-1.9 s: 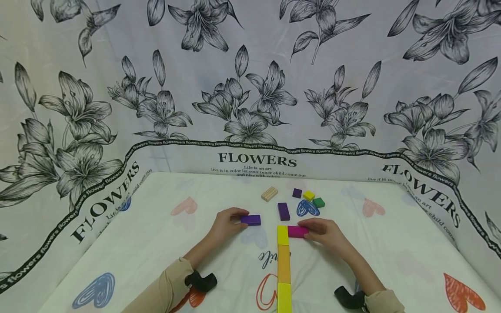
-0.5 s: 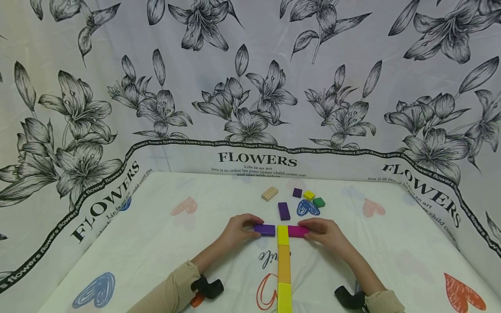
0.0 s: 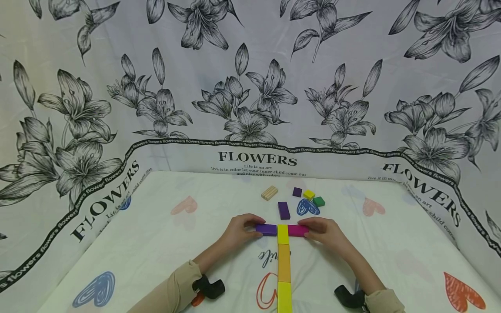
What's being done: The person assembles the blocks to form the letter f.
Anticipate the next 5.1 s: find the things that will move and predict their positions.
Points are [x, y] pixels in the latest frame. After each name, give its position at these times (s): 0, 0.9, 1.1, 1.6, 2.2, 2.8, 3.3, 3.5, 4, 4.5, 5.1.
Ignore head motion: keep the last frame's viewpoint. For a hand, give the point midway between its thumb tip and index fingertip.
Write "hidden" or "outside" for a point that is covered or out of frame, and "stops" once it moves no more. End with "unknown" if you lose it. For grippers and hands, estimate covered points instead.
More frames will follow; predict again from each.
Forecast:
left hand: [259, 229] [261, 228] [266, 230] [282, 255] stops

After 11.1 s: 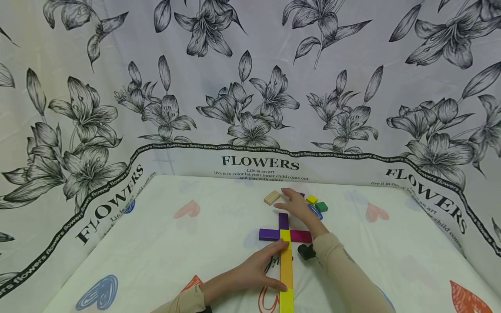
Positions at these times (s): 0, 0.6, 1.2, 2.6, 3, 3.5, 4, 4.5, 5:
natural wood rectangular block: [272, 197] [272, 197] [272, 198] [274, 199] [277, 201] [282, 203] [285, 205] stops

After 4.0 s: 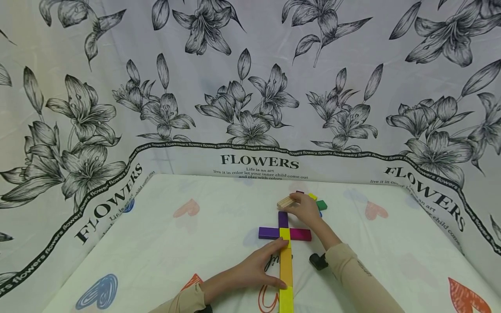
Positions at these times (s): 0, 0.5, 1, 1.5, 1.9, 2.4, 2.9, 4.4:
right hand: [282, 202] [283, 204] [284, 204] [284, 204] [284, 205] [285, 205] [286, 207] [297, 192]

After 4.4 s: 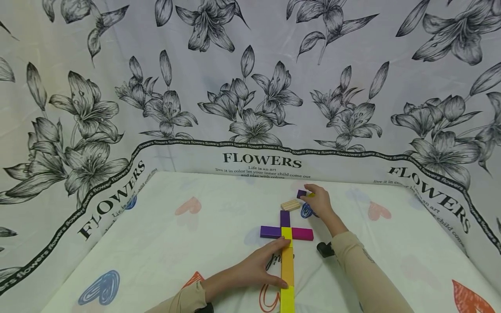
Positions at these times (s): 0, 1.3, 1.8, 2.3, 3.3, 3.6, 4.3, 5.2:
right hand: [299, 191] [301, 193] [301, 195] [302, 199] [302, 202] [302, 203] [306, 197] [313, 198]

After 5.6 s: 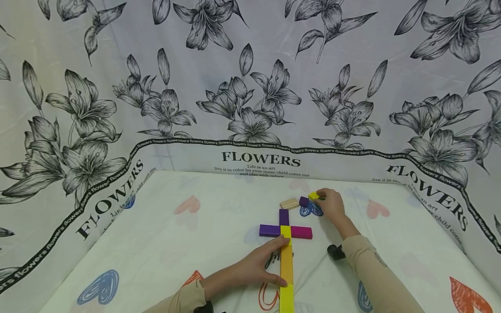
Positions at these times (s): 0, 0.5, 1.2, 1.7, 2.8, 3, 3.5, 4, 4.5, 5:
small yellow cube: [314, 196] [314, 197] [324, 203] hidden hidden hidden hidden hidden [323, 203] [325, 204]
right hand: [312, 197] [311, 198] [322, 205] [306, 201] [304, 202] [303, 201] [302, 201] [302, 201] [311, 200] [320, 203]

